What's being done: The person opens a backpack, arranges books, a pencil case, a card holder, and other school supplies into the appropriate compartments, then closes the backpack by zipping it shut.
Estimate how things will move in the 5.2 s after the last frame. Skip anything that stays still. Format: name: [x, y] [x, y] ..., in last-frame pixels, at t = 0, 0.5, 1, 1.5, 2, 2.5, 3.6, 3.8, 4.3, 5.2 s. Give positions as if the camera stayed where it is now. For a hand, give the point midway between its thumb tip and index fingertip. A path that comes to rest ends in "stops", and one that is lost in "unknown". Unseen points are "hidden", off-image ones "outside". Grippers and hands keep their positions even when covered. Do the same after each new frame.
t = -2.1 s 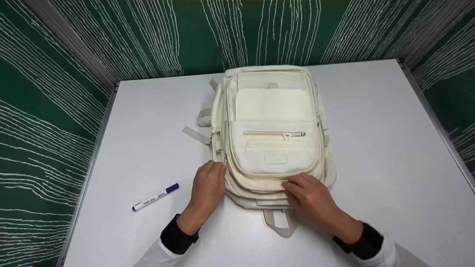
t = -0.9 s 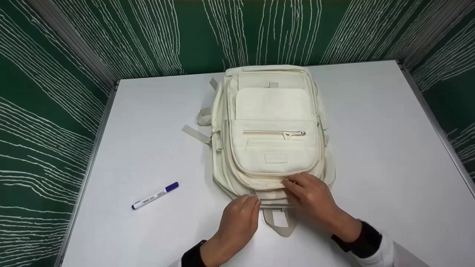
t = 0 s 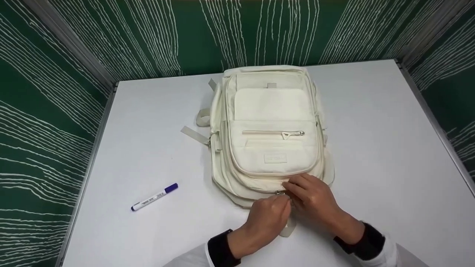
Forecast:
left hand: [296, 204] [293, 203] [294, 206] [279, 192] [273, 187] stops
right hand: [295, 185] [288, 198] [288, 198] [296, 197] [300, 197] [319, 190] [342, 154] [343, 149] [342, 125] [336, 109]

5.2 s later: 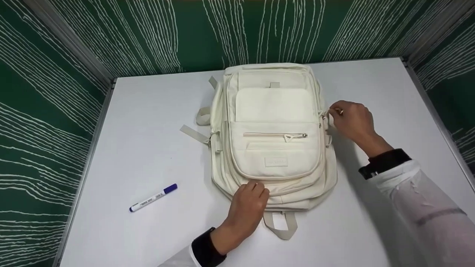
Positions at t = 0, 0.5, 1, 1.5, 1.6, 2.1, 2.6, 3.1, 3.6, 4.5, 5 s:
right hand: [340, 109] [337, 109] [328, 117] [335, 122] [337, 124] [342, 141] [343, 152] [339, 171] [330, 184] [302, 196] [284, 199]

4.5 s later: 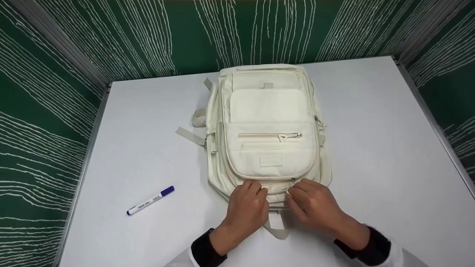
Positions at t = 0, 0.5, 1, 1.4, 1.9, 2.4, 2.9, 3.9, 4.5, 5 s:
left hand: [271, 193] [278, 190] [275, 191] [272, 190] [268, 190] [242, 184] [227, 161] [224, 123] [218, 136] [180, 176]
right hand: [298, 195] [280, 198] [270, 199] [277, 192] [292, 177] stops

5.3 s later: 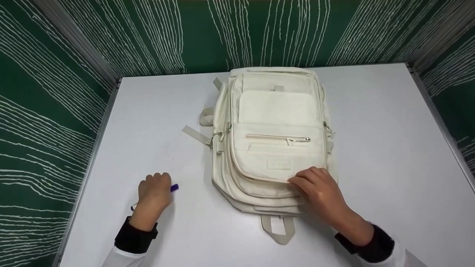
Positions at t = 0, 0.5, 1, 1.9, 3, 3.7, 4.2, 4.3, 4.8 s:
white marker with purple cap: [155, 197] [154, 197] [178, 171] [236, 166] hidden hidden hidden hidden hidden
left hand: [173, 191] [161, 198] [183, 178] [233, 167] unknown
right hand: [300, 181] [300, 180] [303, 176] [314, 147] [313, 155] [312, 159] [308, 169] [308, 170] [303, 177]

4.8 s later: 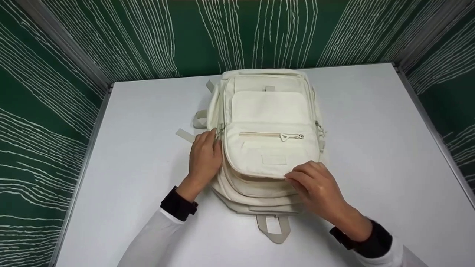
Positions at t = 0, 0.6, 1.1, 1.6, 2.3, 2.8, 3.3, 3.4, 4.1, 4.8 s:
left hand: [227, 133] [232, 136] [230, 150] [236, 171] [258, 194] [284, 198] [294, 198] [294, 199] [288, 200] [271, 178]
right hand: [296, 176] [294, 181] [293, 182] [291, 182] [292, 182] [293, 181] [293, 184] [292, 185] [292, 188] [295, 188]

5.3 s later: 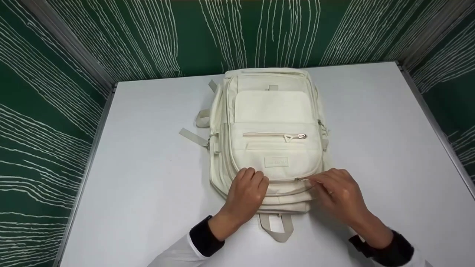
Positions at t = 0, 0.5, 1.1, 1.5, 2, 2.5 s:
right hand: [321, 180] [340, 161] [340, 137] [336, 126] [333, 121] unknown

